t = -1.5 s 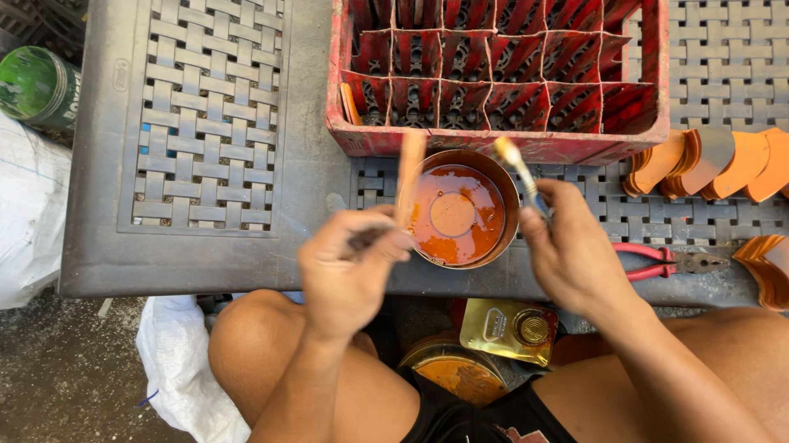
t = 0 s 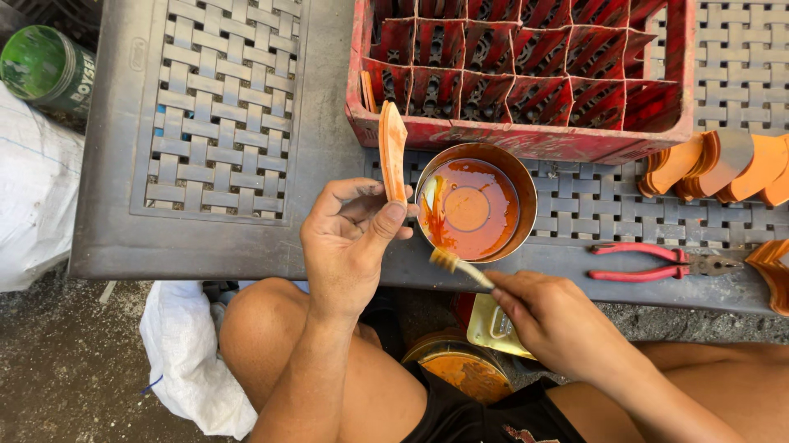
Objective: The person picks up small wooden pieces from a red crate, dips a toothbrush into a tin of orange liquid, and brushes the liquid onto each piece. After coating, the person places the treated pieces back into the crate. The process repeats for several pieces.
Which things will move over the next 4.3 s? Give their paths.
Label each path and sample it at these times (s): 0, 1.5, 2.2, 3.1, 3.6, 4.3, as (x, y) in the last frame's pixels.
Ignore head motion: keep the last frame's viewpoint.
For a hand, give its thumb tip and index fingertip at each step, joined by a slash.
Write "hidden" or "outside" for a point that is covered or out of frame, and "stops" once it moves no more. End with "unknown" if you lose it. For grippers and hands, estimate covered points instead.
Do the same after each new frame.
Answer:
white and blue toothbrush: (481, 279) (543, 193) (544, 192) (510, 252) (522, 211) (516, 224)
curved pale orange wooden pieces: (393, 155) (472, 223) (453, 214) (466, 215) (469, 225) (476, 203)
left hand: (398, 206)/(383, 185) (449, 264)/(464, 220) (440, 260)/(455, 225) (446, 260)/(459, 219) (451, 267)/(466, 227) (458, 246)/(452, 238)
right hand: (503, 297)/(487, 273) (547, 224)/(545, 195) (550, 223)/(551, 194) (546, 261)/(528, 232) (544, 231)/(534, 204) (547, 256)/(528, 224)

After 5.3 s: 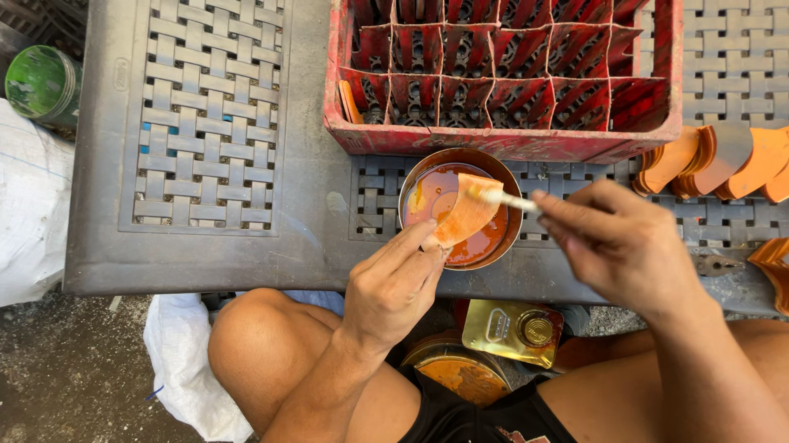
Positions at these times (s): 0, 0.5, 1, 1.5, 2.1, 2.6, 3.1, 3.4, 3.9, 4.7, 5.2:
white and blue toothbrush: (528, 206) (540, 218) (555, 180) (536, 223) (486, 252) (541, 212) (504, 289) (532, 258) (536, 216) (483, 209) (485, 284)
curved pale orange wooden pieces: (467, 212) (480, 226) (477, 220) (467, 210) (463, 203) (463, 207) (469, 273) (465, 240) (427, 220) (344, 190) (355, 189)
left hand: (442, 250)/(435, 248) (447, 257)/(440, 257) (443, 252)/(437, 251) (437, 247)/(428, 248) (442, 251)/(408, 227) (443, 251)/(416, 223) (436, 283)/(429, 244) (449, 269)/(433, 199) (436, 255)/(446, 209) (352, 216)/(360, 175) (357, 213)/(373, 179)
right hand: (550, 233)/(535, 203) (572, 229)/(550, 198) (571, 217)/(562, 186) (568, 227)/(560, 195) (530, 266)/(502, 236) (575, 237)/(554, 202) (519, 304)/(529, 278) (497, 288)/(514, 266) (492, 271)/(515, 204) (512, 236)/(498, 222) (522, 290)/(508, 290)

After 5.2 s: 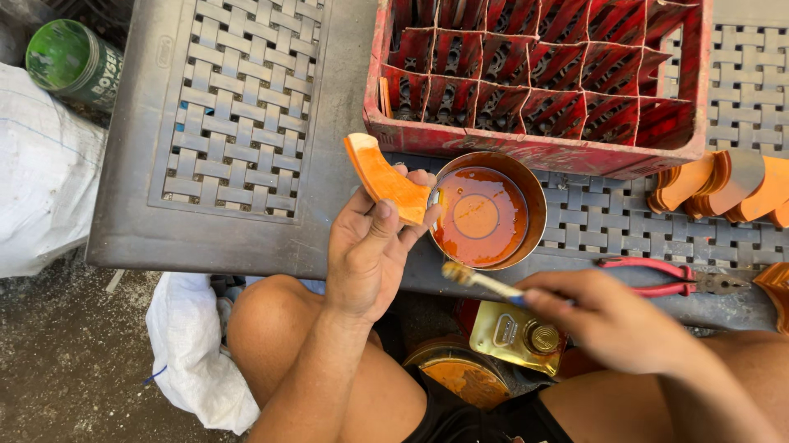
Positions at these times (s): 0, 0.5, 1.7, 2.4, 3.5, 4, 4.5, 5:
white and blue toothbrush: (499, 288) (528, 253) (514, 253) (540, 232) (606, 231) (632, 227) (562, 2) (433, 57)
curved pale orange wooden pieces: (387, 182) (485, 250) (477, 231) (476, 235) (508, 273) (506, 274) (438, 75) (420, 107)
left hand: (389, 205)/(404, 174) (463, 274)/(499, 250) (465, 258)/(455, 218) (463, 262)/(459, 224) (499, 301)/(495, 250) (493, 314)/(495, 241) (463, 284)/(441, 220) (463, 295)/(444, 251)
right hand: (537, 295)/(521, 295) (555, 266)/(548, 248) (539, 268)/(535, 245) (560, 246)/(560, 225) (553, 274)/(549, 237) (555, 277)/(553, 250) (481, 65)/(490, 44) (429, 109)/(431, 94)

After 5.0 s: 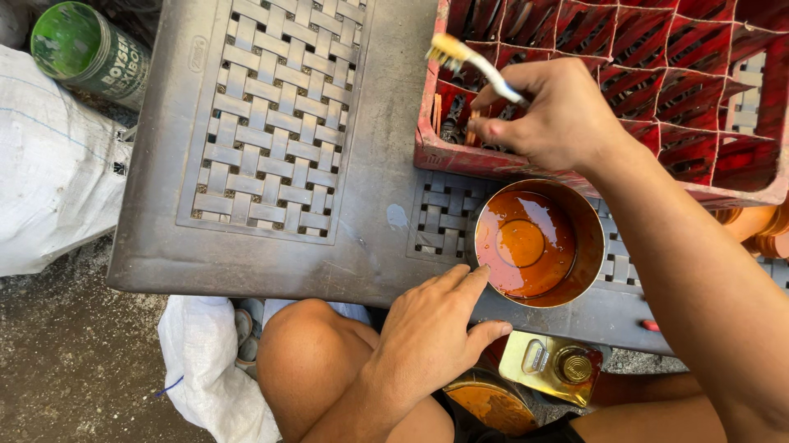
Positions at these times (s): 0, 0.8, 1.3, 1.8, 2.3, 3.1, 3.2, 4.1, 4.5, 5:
white and blue toothbrush: (487, 71) (439, 114) (448, 103) (491, 93) (774, 224) (666, 225) (669, 228) (625, 276) (599, 283) (661, 257)
curved orange wooden pieces: (777, 227) (777, 227) (777, 227) (777, 227) (777, 227) outside outside (598, 327) (587, 310) (632, 310)
left hand: (506, 329)/(485, 279) (503, 328)/(484, 275) (503, 326)/(481, 273) (500, 324)/(482, 269) (499, 329)/(473, 309) (499, 324)/(473, 302) (500, 324)/(475, 302) (556, 323)/(545, 293) (551, 314)/(538, 287) (555, 330)/(547, 290)
right hand: (477, 127)/(479, 110) (492, 128)/(469, 119) (497, 127)/(473, 114) (534, 131)/(523, 118) (743, 235)/(748, 219) (708, 243)/(698, 226) (720, 244)/(704, 226) (567, 303)/(568, 274) (565, 300)/(553, 278) (578, 293)/(566, 243)

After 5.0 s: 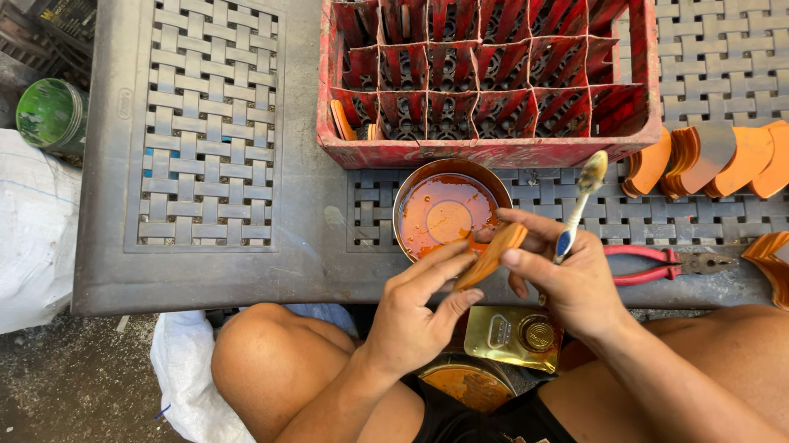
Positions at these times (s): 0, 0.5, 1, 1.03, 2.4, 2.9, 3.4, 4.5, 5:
white and blue toothbrush: (577, 212) (568, 207) (448, 201) (446, 205) (505, 270) (493, 218) (498, 235) (487, 247) (494, 225)
curved orange wooden pieces: (491, 256) (497, 254) (363, 191) (362, 192) (379, 188) (443, 225) (449, 235) (450, 241) (430, 237)
left hand: (481, 296)/(471, 260) (468, 300)/(457, 288) (366, 248)/(352, 245) (367, 248)/(353, 245) (378, 242)/(368, 211) (420, 263)/(439, 229) (424, 277)/(439, 235) (426, 288)/(434, 240) (416, 286)/(428, 243)
right hand: (506, 258)/(497, 215) (520, 245)/(508, 205) (479, 227)/(465, 207) (478, 230)/(463, 212) (550, 288)/(528, 292) (518, 242)/(505, 213) (534, 247)/(508, 219) (523, 248)/(506, 220) (520, 245)/(510, 218)

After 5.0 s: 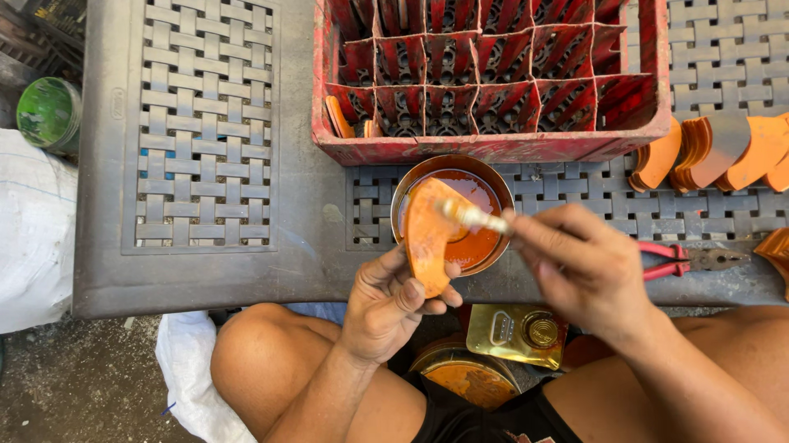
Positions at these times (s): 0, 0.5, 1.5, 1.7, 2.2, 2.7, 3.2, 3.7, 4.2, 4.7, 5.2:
white and blue toothbrush: (496, 223) (524, 214) (506, 209) (479, 257) (536, 210) (501, 232) (534, 199) (517, 235) (538, 186) (523, 212) (496, 234)
curved orange wooden pieces: (430, 235) (434, 228) (439, 230) (440, 227) (439, 215) (453, 218) (455, 216) (469, 237) (464, 232) (456, 225) (456, 220)
left hand: (416, 285)/(428, 241) (413, 277)/(426, 234) (421, 277)/(431, 232) (424, 280)/(435, 234) (431, 265)/(425, 237) (440, 264)/(431, 259) (433, 261)/(426, 257) (430, 267)/(427, 269) (427, 266)/(427, 267) (435, 265)/(416, 256) (441, 261)/(406, 242)
right hand: (522, 243)/(511, 216) (539, 235)/(533, 207) (531, 239)/(518, 210) (516, 258)/(500, 230) (562, 227)/(553, 200) (541, 254)/(512, 222) (555, 231)/(540, 199) (556, 239)/(533, 211) (567, 218)/(548, 189) (553, 230)/(539, 204) (535, 260)/(507, 230)

